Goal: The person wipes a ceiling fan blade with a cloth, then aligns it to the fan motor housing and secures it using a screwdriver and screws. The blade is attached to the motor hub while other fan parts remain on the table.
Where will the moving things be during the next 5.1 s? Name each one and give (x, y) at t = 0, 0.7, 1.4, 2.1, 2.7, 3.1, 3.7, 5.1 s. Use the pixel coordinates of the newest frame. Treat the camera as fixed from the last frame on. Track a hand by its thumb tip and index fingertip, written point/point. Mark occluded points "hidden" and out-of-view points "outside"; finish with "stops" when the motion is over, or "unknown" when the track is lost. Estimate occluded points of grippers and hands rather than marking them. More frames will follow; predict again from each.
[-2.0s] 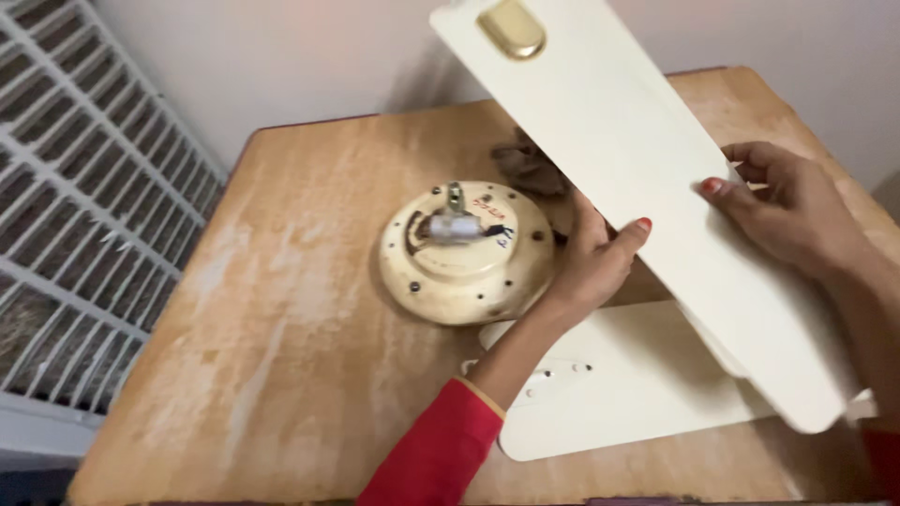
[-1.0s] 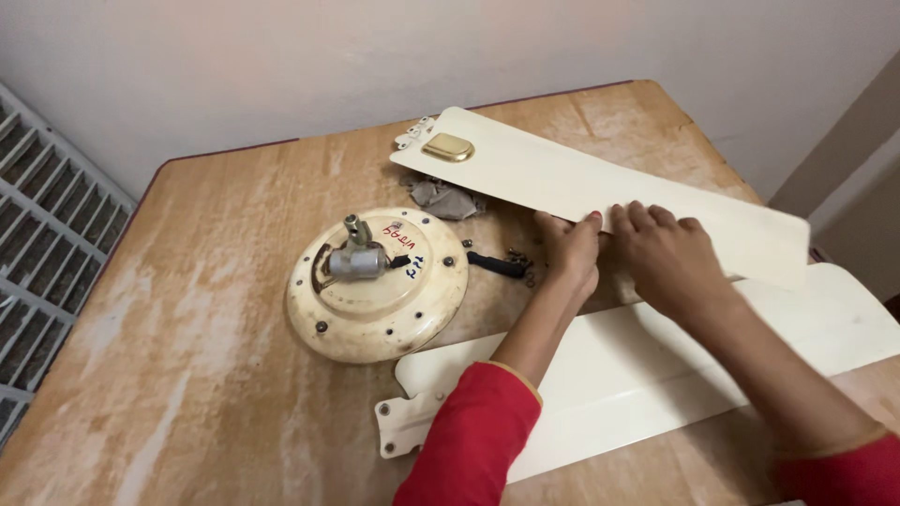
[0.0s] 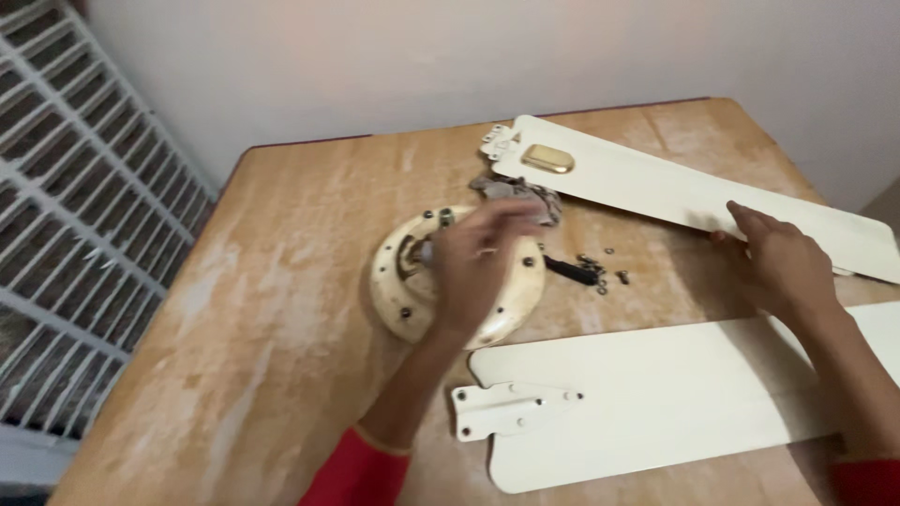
cream fan blade with riveted bracket: (710, 389) (710, 389) (710, 389) (710, 389) (655, 414) (669, 413) (687, 379) (697, 382)
round cream fan motor housing: (456, 278) (466, 268) (418, 314) (408, 325) (406, 327) (401, 323) (412, 328) (442, 356)
left hand: (518, 225)/(529, 215) (463, 242)/(446, 212) (396, 239)/(386, 259) (411, 261)/(398, 261) (411, 257)/(416, 252) (408, 246)/(412, 244) (368, 226)/(379, 238) (416, 279)/(389, 273)
right hand: (723, 238)/(732, 212) (514, 226)/(525, 232) (451, 256)/(461, 254) (493, 331)/(507, 318) (495, 405)/(479, 322) (517, 368)/(539, 355) (534, 312)/(543, 307) (550, 285)/(578, 302)

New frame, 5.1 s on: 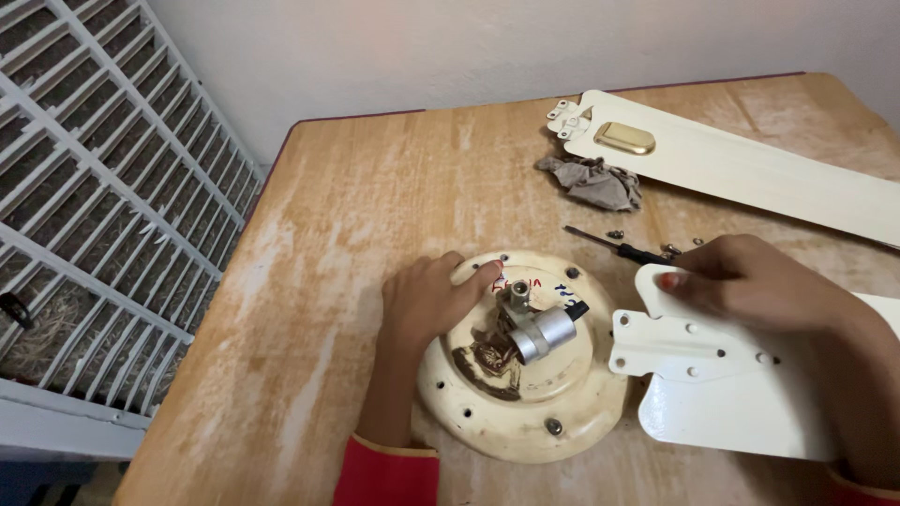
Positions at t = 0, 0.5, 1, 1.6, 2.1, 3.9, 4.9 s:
cream fan blade with riveted bracket: (795, 394) (830, 389) (833, 386) (875, 451) (838, 447) (770, 442) (785, 438)
left hand: (500, 271)/(464, 263) (473, 217)/(472, 206) (657, 380)/(657, 322) (752, 473)/(726, 444) (661, 349)/(628, 281) unknown
right hand: (651, 284)/(680, 304) (693, 273)/(708, 274) (693, 246)/(692, 266) (670, 298)/(707, 336) (658, 316)/(670, 336) (653, 346)/(656, 350) (652, 344)/(666, 368)

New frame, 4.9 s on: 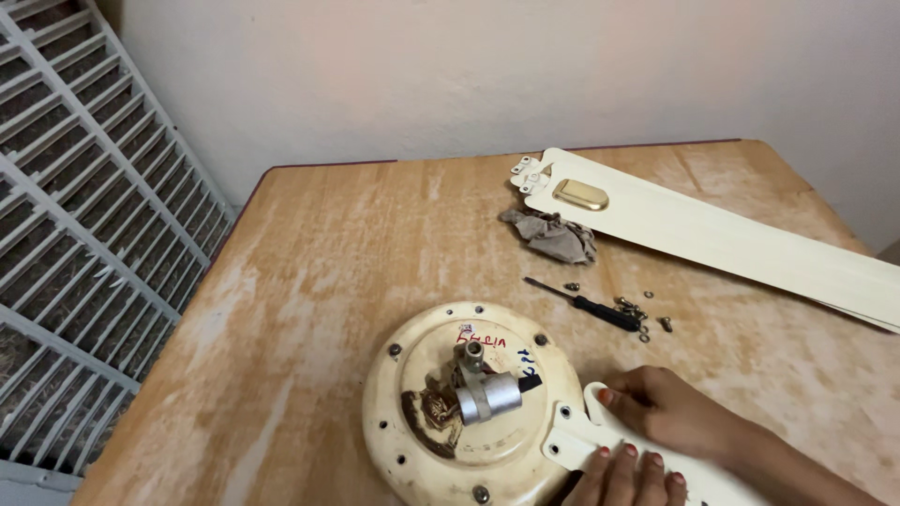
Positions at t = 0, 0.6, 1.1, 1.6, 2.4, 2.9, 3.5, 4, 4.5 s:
cream fan blade with riveted bracket: (717, 486) (744, 505) outside outside (778, 481) stops
left hand: (661, 472)/(665, 470) (698, 500)/(670, 494) (803, 335)/(794, 338) (682, 300)/(671, 319) (654, 302)/(624, 323) (646, 263)/(635, 272) (617, 309)/(624, 299) stops
right hand: (595, 392)/(610, 417) (596, 386)/(616, 418) (601, 390)/(591, 379) (616, 375)/(607, 365) (600, 368)/(583, 350) (677, 289)/(664, 297) (657, 308)/(649, 289) (667, 301)/(653, 280) (655, 329)/(643, 314)

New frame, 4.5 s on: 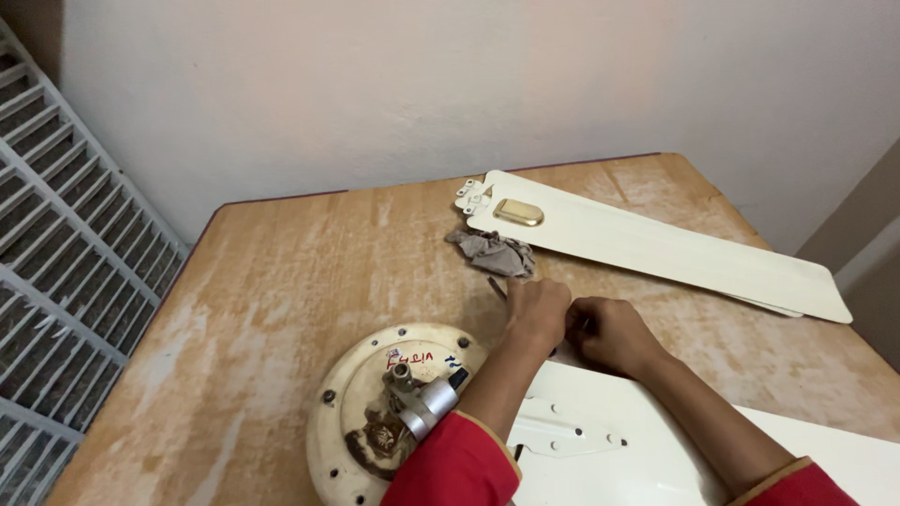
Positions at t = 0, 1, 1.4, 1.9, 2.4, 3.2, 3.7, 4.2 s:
left hand: (550, 318)/(557, 314) (574, 274)/(567, 280) (581, 241)/(590, 257) (586, 243)/(592, 257) (593, 248)/(596, 261) (595, 254)/(599, 265) (595, 251)/(597, 264) (591, 259)/(588, 272)
right hand: (582, 338)/(572, 325) (607, 270)/(603, 266) (606, 267)/(603, 263) (606, 264)/(604, 262) (608, 262)/(608, 264) (614, 259)/(612, 256) (601, 269)/(604, 256) (597, 274)/(602, 257)

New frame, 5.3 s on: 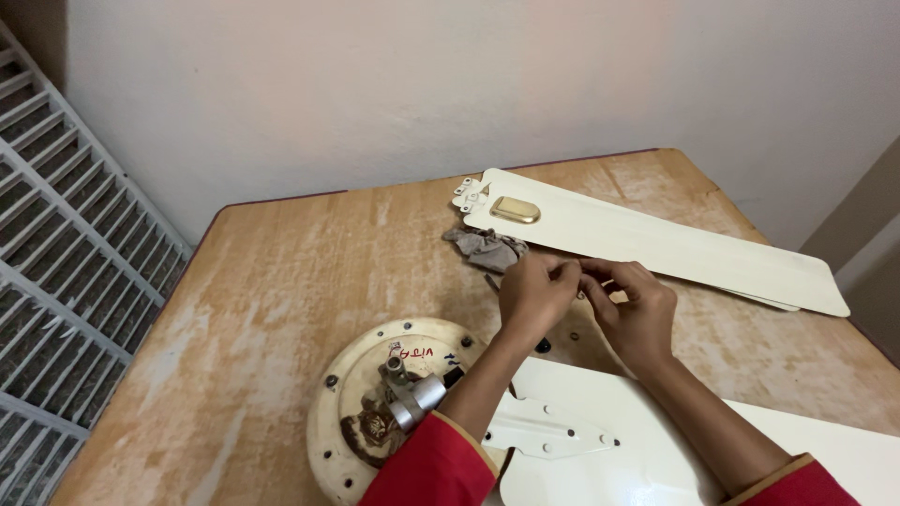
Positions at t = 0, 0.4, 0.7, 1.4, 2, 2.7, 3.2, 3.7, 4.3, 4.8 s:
cream fan blade with riveted bracket: (682, 464) (682, 464) (682, 464) (682, 464) (682, 464) (676, 457) (668, 457) (662, 461) (654, 464) (613, 478)
black-handled screwdriver: (540, 343) (540, 343) (540, 343) (540, 343) (540, 343) (540, 343) (540, 343) (540, 343) (540, 343) (508, 317)
small metal screw: hidden hidden (573, 292) (545, 330) (527, 354) (502, 389) hidden hidden hidden hidden
left hand: (575, 266)/(574, 281) (586, 287)/(568, 261) (555, 328)/(553, 320) (529, 348)/(544, 313) (523, 355)/(544, 347) (501, 378)/(507, 372) (487, 392)/(493, 393) stops
right hand: (583, 280)/(584, 263) (579, 283)/(581, 268) (578, 282)/(578, 273) (552, 331)/(550, 327) (549, 352)/(550, 340) (549, 396)/(575, 394) (550, 395)/(584, 389) (550, 394)/(580, 389) (550, 371)/(569, 380) (523, 332)/(534, 321)

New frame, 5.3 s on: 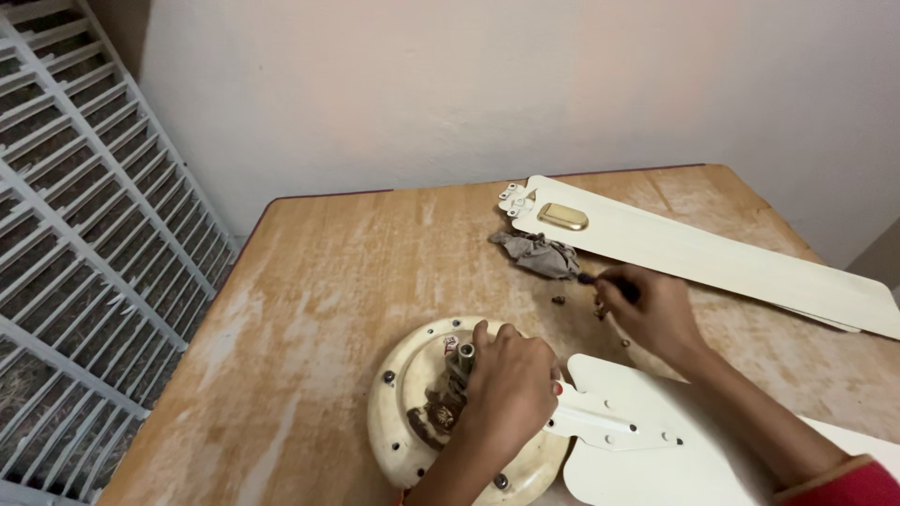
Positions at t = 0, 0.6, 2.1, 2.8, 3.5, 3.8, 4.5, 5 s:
black-handled screwdriver: (591, 280) (607, 382) (601, 457) (687, 412) (656, 385) (670, 307) (639, 337) (677, 369)
right hand: (605, 290)/(603, 285) (600, 499)/(602, 404) (628, 499)/(608, 465) (694, 448)/(693, 427) (670, 372)/(662, 359) (679, 292)/(723, 251) (632, 326)/(676, 284) (656, 380)/(672, 350)

